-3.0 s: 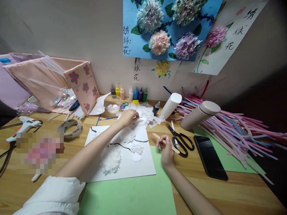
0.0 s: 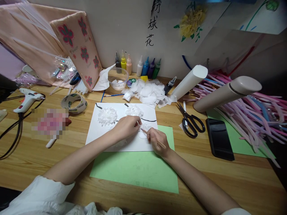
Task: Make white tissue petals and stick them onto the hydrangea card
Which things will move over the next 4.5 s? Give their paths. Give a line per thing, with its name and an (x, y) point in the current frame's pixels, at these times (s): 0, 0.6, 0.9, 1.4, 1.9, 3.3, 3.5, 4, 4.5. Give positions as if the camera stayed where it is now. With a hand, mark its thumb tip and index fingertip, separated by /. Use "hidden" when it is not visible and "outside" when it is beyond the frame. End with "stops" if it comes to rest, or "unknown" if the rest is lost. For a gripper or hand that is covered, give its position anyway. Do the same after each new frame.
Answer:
wooden craft stick: (153, 139) (161, 143) (171, 134) (168, 135) (171, 131) (164, 149) (160, 147) (158, 142) (153, 128)
white tissue petal: hidden hidden hidden hidden (145, 96) (145, 132) (145, 130) (143, 130) (143, 126)
left hand: (138, 125)/(140, 125) (138, 123)/(140, 125) (139, 128)/(139, 123) (141, 115)/(144, 115) (143, 99)/(143, 101) (142, 130)/(144, 132) (142, 128)/(144, 130) (132, 119)/(135, 120) (130, 121)/(133, 124)
right hand: (151, 133)/(149, 141) (159, 136)/(155, 143) (164, 127)/(163, 131) (165, 128)/(161, 135) (169, 125)/(164, 131) (162, 148)/(156, 151) (157, 146)/(153, 149) (154, 139)/(152, 143) (150, 122)/(150, 132)

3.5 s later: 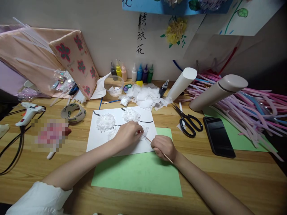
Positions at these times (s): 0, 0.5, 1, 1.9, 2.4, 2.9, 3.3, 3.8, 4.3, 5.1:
wooden craft stick: (159, 150) (157, 144) (150, 131) (161, 144) (159, 149) (156, 143) (156, 141) (154, 132) (158, 143) (159, 141)
left hand: (140, 132)/(142, 134) (130, 124)/(133, 125) (128, 126)/(132, 128) (130, 127)/(132, 128) (142, 132)/(139, 134) (138, 130)/(137, 130) (133, 128)/(133, 130) (130, 129)/(132, 132) stops
right hand: (155, 148)/(153, 152) (152, 142)/(151, 146) (147, 125)/(148, 136) (160, 139)/(158, 148) (156, 146)/(155, 152) (152, 138)/(151, 145) (151, 136)/(150, 143) (151, 123)/(150, 132) (153, 139)/(154, 145) (156, 136)/(156, 143)

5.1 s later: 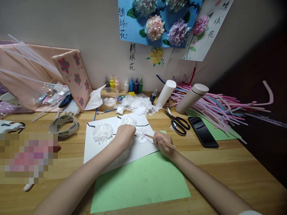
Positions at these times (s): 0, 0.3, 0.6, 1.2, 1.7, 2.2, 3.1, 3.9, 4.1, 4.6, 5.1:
wooden craft stick: (160, 141) (157, 141) (155, 136) (153, 132) (158, 140) (154, 136) (161, 136) (151, 115) (161, 118) (163, 135) (167, 143)
white tissue petal: hidden hidden hidden hidden hidden hidden hidden (144, 110) (154, 111) (151, 132) (153, 138)
left hand: (130, 135)/(131, 137) (130, 135)/(132, 137) (131, 135)/(132, 137) (131, 135)/(132, 138) (130, 136)/(131, 137) (130, 135)/(132, 137) (130, 135)/(132, 137) (130, 135)/(132, 138) (128, 135)/(130, 137) (151, 136)/(149, 137) (151, 133)/(150, 133)
right hand: (157, 136)/(157, 145) (152, 136)/(154, 144) (148, 131)/(151, 139) (149, 127)/(155, 137) (152, 136)/(156, 144) (148, 132)/(152, 140) (158, 130)/(159, 139) (147, 112)/(148, 112) (154, 118)/(157, 117) (154, 136)/(157, 135) (167, 137)/(163, 147)

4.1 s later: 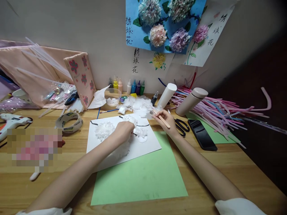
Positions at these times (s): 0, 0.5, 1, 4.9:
wooden craft stick: (161, 119) (162, 135) (166, 142) (157, 133)
white tissue petal: (155, 111) (151, 132) (153, 137) (143, 133)
left hand: (129, 133)/(131, 135) (151, 135)/(149, 136) (151, 133)/(150, 133) unknown
right hand: (154, 118)/(157, 117) (154, 135)/(157, 134) (166, 136)/(162, 146) (153, 127)/(154, 138)

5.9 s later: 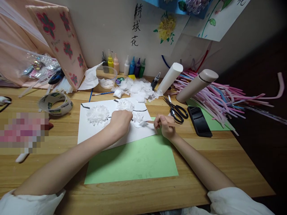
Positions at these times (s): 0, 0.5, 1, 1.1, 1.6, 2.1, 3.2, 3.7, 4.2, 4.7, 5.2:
wooden craft stick: (161, 124) (166, 127) (157, 120) (155, 119) (155, 112) (157, 122) (158, 115) (154, 120) (152, 115) (153, 103) (159, 104)
white tissue petal: (141, 121) (147, 122) (144, 118) (144, 117) (145, 115) (144, 119) (144, 118) (143, 119) (144, 118) (139, 117) (139, 117)
white tissue petal: hidden hidden hidden hidden hidden hidden hidden hidden hidden (144, 96) (152, 95)
left hand: (126, 123)/(128, 125) (142, 119)/(143, 113) (141, 114)/(142, 113) (141, 114)/(142, 113) (142, 117)/(142, 115) (140, 116)/(143, 114) (141, 115)/(143, 115) (141, 115)/(142, 116) (142, 115)/(142, 117) (135, 105)/(139, 106) (135, 102)/(138, 104)
right hand: (161, 116)/(156, 128) (163, 120)/(159, 132) (153, 114)/(152, 124) (152, 113)/(152, 124) (149, 104)/(148, 117) (152, 116)/(153, 126) (155, 107)/(153, 120) (149, 113)/(150, 124) (152, 106)/(148, 118) (146, 101)/(148, 99) (152, 100)/(154, 100)

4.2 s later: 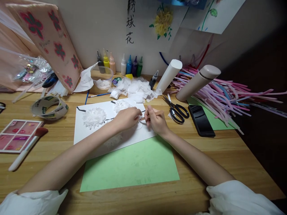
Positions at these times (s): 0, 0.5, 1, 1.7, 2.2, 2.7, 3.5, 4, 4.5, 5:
wooden craft stick: (150, 116) (150, 103) (157, 105) (153, 119) (160, 124) (160, 121) (156, 120) (154, 113) (151, 114) (147, 111)
white tissue petal: hidden (141, 96) (150, 95) (141, 114) (145, 121) (144, 120) (139, 119) (137, 118) stops
left hand: (139, 116)/(140, 118) (132, 107)/(136, 107) (132, 104)/(135, 105) (137, 113)/(139, 112) (144, 120)/(143, 117) (144, 116)/(141, 117) (126, 117)/(128, 120) (127, 117)/(128, 120) (125, 116)/(128, 120) (123, 117)/(126, 119)
right hand: (149, 107)/(146, 120) (143, 102)/(145, 99) (149, 100)/(152, 101) (144, 118)/(147, 117) (163, 116)/(157, 129) (159, 114)/(154, 126) (156, 112)/(152, 124) (149, 105)/(151, 119) (146, 107)/(149, 120) (138, 108)/(149, 118)

